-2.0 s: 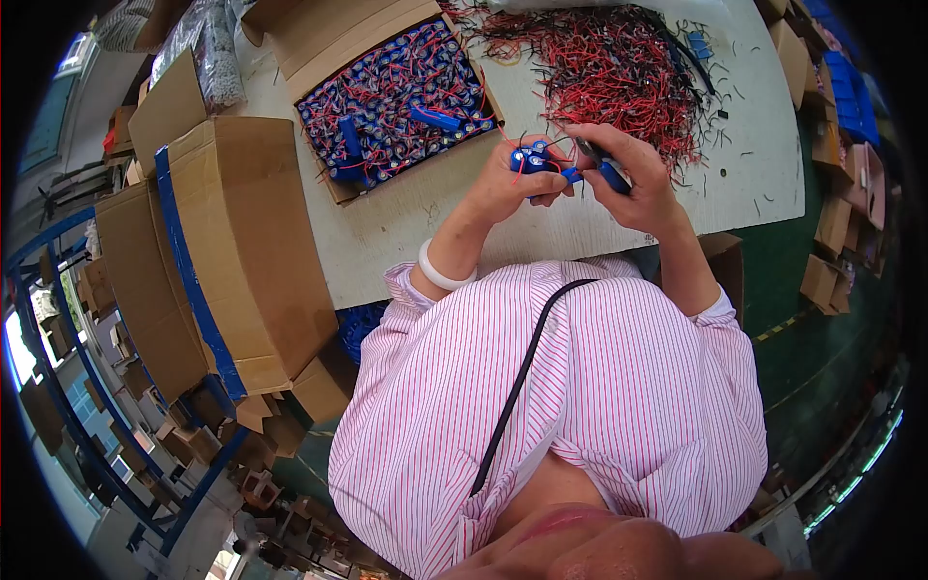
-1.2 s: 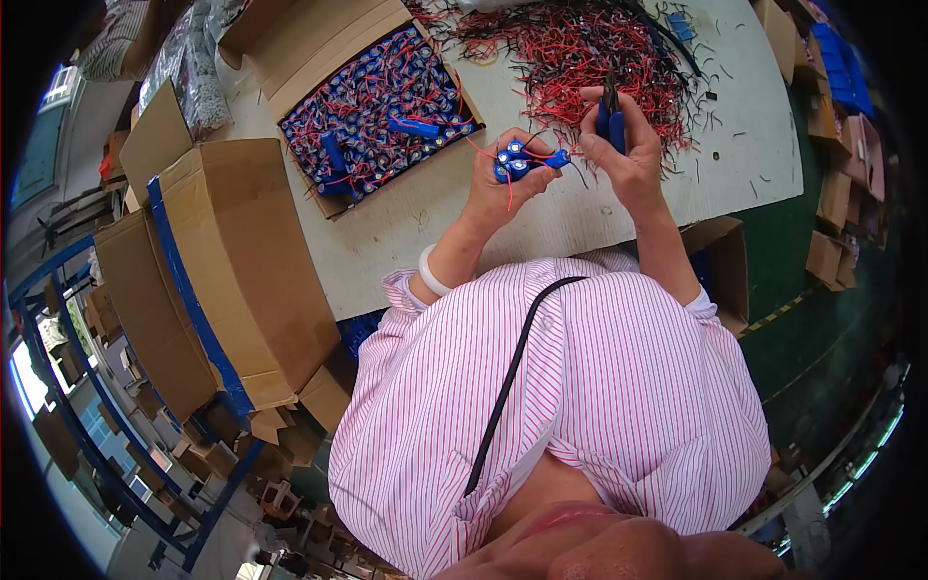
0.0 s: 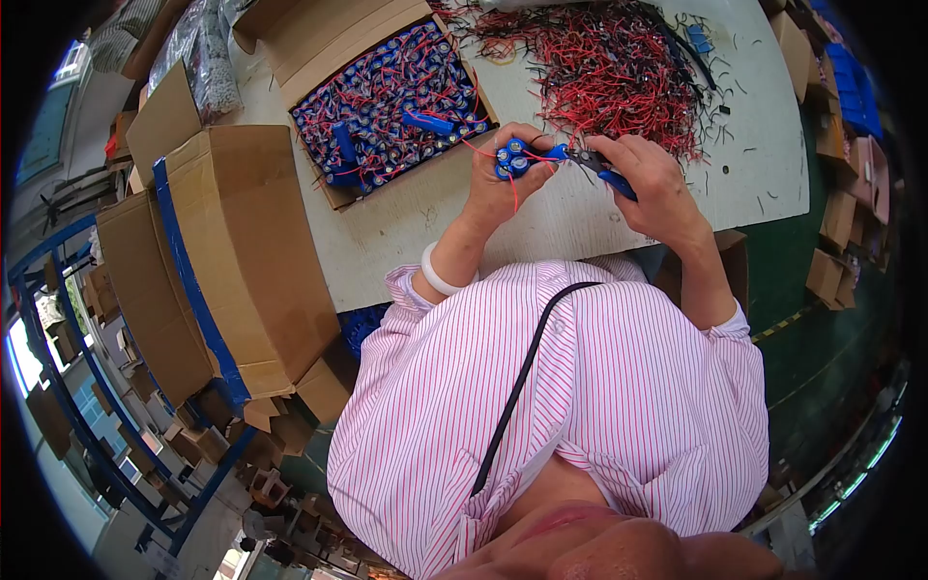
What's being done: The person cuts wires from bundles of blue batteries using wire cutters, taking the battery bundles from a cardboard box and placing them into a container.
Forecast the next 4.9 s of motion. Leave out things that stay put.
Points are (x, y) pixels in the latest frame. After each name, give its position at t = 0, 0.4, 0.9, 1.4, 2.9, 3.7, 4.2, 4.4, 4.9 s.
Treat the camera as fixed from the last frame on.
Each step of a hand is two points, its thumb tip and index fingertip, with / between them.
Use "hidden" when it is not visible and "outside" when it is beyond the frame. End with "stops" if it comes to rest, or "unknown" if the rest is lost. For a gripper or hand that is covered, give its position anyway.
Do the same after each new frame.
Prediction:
blue-handled wire cutters: (605, 171) (663, 148) (607, 169) (604, 166) (646, 137) (608, 135) (598, 141) (603, 121) (616, 120)
left hand: (556, 166)/(544, 145) (541, 172)/(543, 147) (544, 162)/(547, 148) (551, 162)/(551, 154) (558, 180)/(574, 153) (553, 159)/(540, 144) (569, 169)/(551, 149) (562, 165)/(553, 147) (553, 160)/(541, 140)
right hand: (622, 178)/(595, 140) (651, 192)/(618, 132) (619, 172)/(590, 131) (618, 170)/(587, 134) (624, 132)/(635, 94) (578, 152)/(589, 100) (577, 144)/(584, 103) (578, 139)/(582, 93) (583, 142)/(592, 93)

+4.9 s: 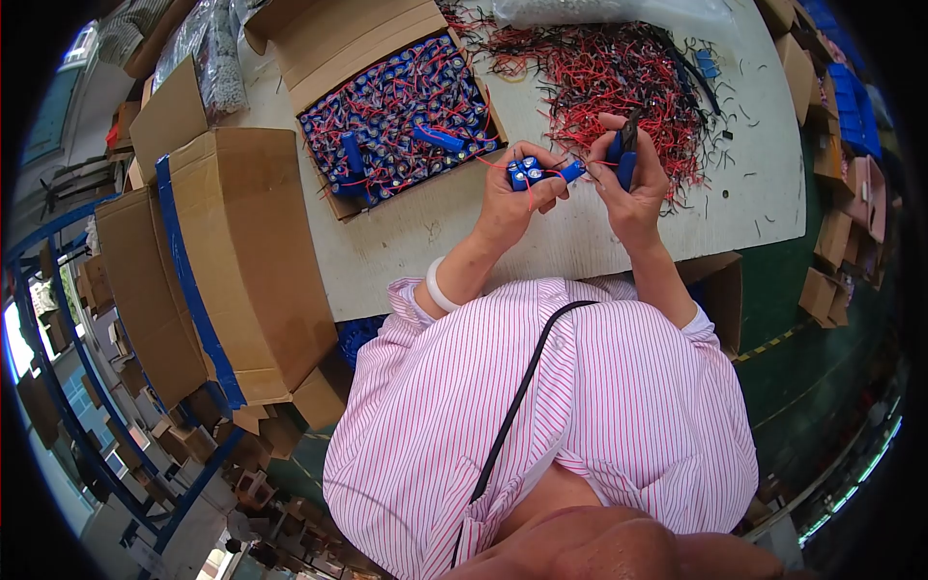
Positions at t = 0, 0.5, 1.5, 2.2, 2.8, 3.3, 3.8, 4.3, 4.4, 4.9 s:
blue-handled wire cutters: (625, 146) (622, 149) (610, 190) (623, 183) (607, 184) (610, 186) (617, 177) (577, 178) (577, 178) (652, 159)
right hand: (591, 166)/(603, 119) (592, 161)/(603, 115) (627, 198)/(602, 156) (620, 223)/(591, 177) (620, 193)/(597, 150) (621, 193)/(595, 157) (621, 194)/(602, 159) (565, 181)/(560, 135) (562, 177)/(557, 137) (626, 155)/(645, 118)

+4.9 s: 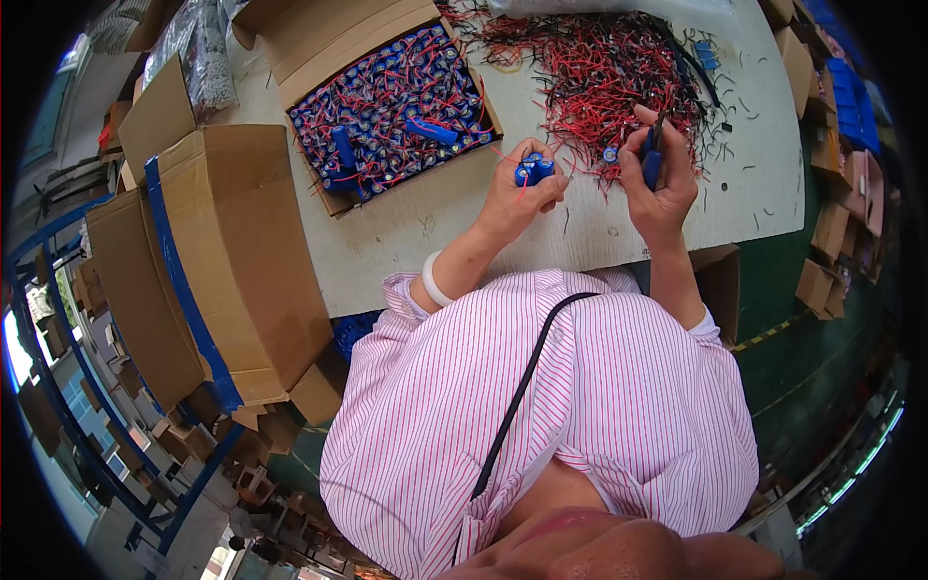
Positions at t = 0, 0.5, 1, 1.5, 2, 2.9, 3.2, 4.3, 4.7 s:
blue-handled wire cutters: (652, 152) (587, 172) (608, 148) (605, 177) (610, 182) (604, 184) (610, 196) (608, 184) (606, 184)
left hand: (565, 184)/(550, 168) (565, 179)/(551, 164) (578, 190)/(567, 172) (552, 167)/(543, 149) (563, 183)/(556, 163) (567, 181)/(560, 166) (558, 186)/(557, 169) (546, 174)/(547, 161) (553, 176)/(552, 165)
right hand: (625, 148)/(646, 110) (569, 162)/(576, 124) (589, 155)/(595, 115) (613, 187)/(599, 146) (627, 184)/(598, 148) (631, 190)/(602, 156) (607, 235)/(581, 197) (622, 192)/(592, 150) (621, 191)/(594, 155)

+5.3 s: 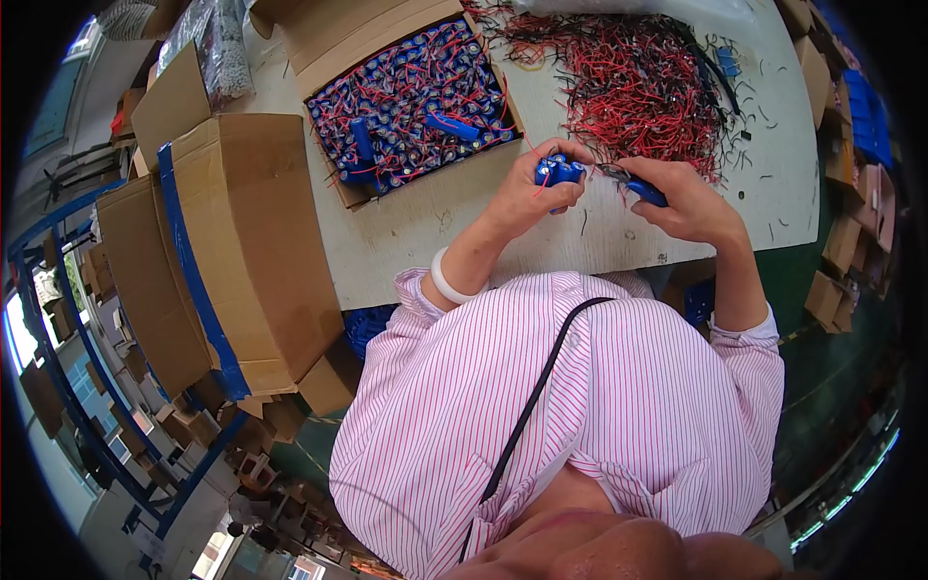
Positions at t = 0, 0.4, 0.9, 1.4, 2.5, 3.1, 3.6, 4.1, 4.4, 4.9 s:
blue-handled wire cutters: (635, 184) (610, 145) (654, 117) (610, 176) (625, 188) (632, 196) (629, 190) (622, 192) (620, 192) (626, 172)
bunch of blue batteries: (558, 173) (570, 187) (566, 180) (571, 196) (551, 168) (559, 184) (549, 167) stops
left hand: (585, 191)/(587, 160) (582, 206)/(590, 182) (576, 203)/(588, 165) (594, 214)/(604, 184) (577, 177)/(568, 154) (585, 199)/(579, 173) (574, 178)/(569, 155) (580, 180)/(575, 160) (581, 182)/(576, 163) (578, 178)/(575, 156)
right hand: (638, 205)/(620, 169) (601, 161)/(592, 113) (629, 120)/(628, 72) (595, 188)/(573, 149) (637, 192)/(616, 150) (622, 221)/(605, 183) (638, 202)/(623, 155) (640, 196)/(616, 155) (638, 200)/(614, 164) (616, 185)/(606, 139)

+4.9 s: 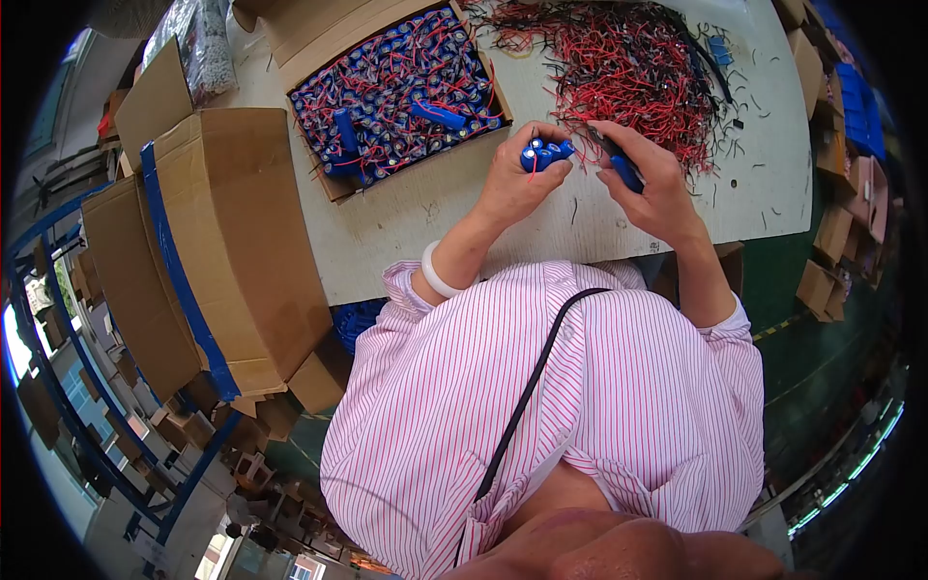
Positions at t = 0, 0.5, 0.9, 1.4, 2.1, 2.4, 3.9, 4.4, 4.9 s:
blue-handled wire cutters: (618, 159) (626, 132) (607, 173) (599, 163) (606, 162) (600, 160) (624, 178) (619, 179) (611, 168)
bunch of blue batteries: (544, 154) (568, 163) (540, 160) (549, 164) (514, 142) (522, 147) (528, 149) (535, 156) (538, 158)
left hand: (568, 166)/(564, 144) (579, 190)/(580, 160) (566, 165)/(560, 144) (573, 173)/(566, 146) (544, 149)/(536, 129) (551, 153)/(543, 136) stops
right hand: (607, 173)/(597, 125) (605, 131)/(606, 83) (594, 176)/(579, 133) (589, 157)/(583, 115) (615, 168)/(597, 126) (616, 166)/(589, 125) (652, 191)/(622, 144) (651, 188)/(619, 144) (640, 181)/(609, 130)

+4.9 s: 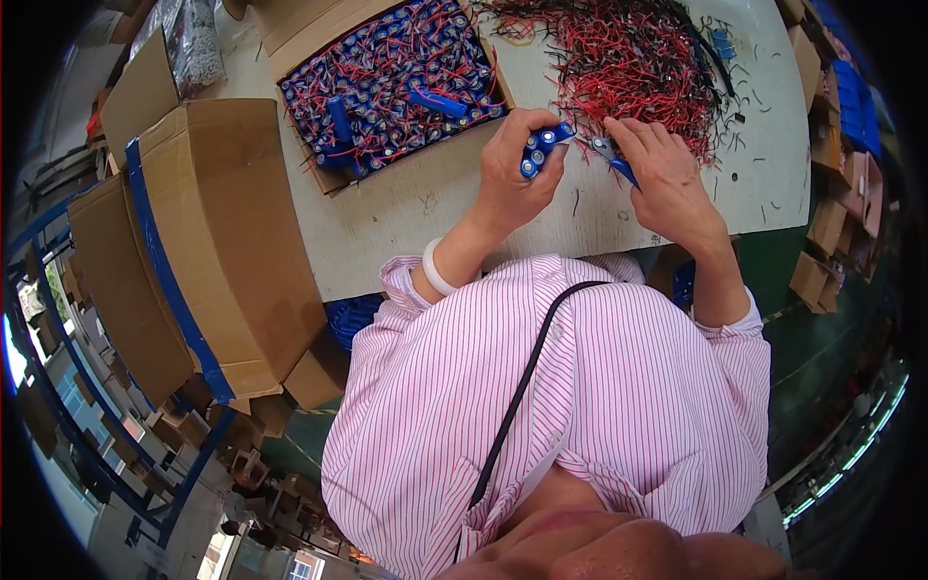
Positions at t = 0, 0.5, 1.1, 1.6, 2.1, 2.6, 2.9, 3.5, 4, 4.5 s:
blue-handled wire cutters: (616, 159) (640, 154) (640, 163) (618, 166) (614, 167) (606, 166) (597, 180) (579, 190) (585, 190) (585, 198)
bunch of blue batteries: (542, 148) (547, 149) (537, 143) (543, 149) (543, 151) (550, 151) (524, 169) (379, 327) hidden hidden
left hand: (560, 145)/(552, 124) (576, 161)/(572, 139) (564, 149)/(561, 125) (566, 153)/(559, 131) (566, 152)/(558, 133) (564, 152)/(558, 132) (539, 169)/(531, 154) (375, 319)/(367, 303) (366, 307)/(358, 301) (334, 170)/(303, 163)
right hand: (645, 173)/(615, 121) (663, 166)/(634, 110) (669, 172)/(639, 119) (642, 181)/(613, 123) (636, 177)/(610, 125) (621, 180)/(599, 142) (608, 199)/(582, 159) (591, 205)/(557, 170) (591, 204)/(563, 168) (593, 214)/(566, 174)

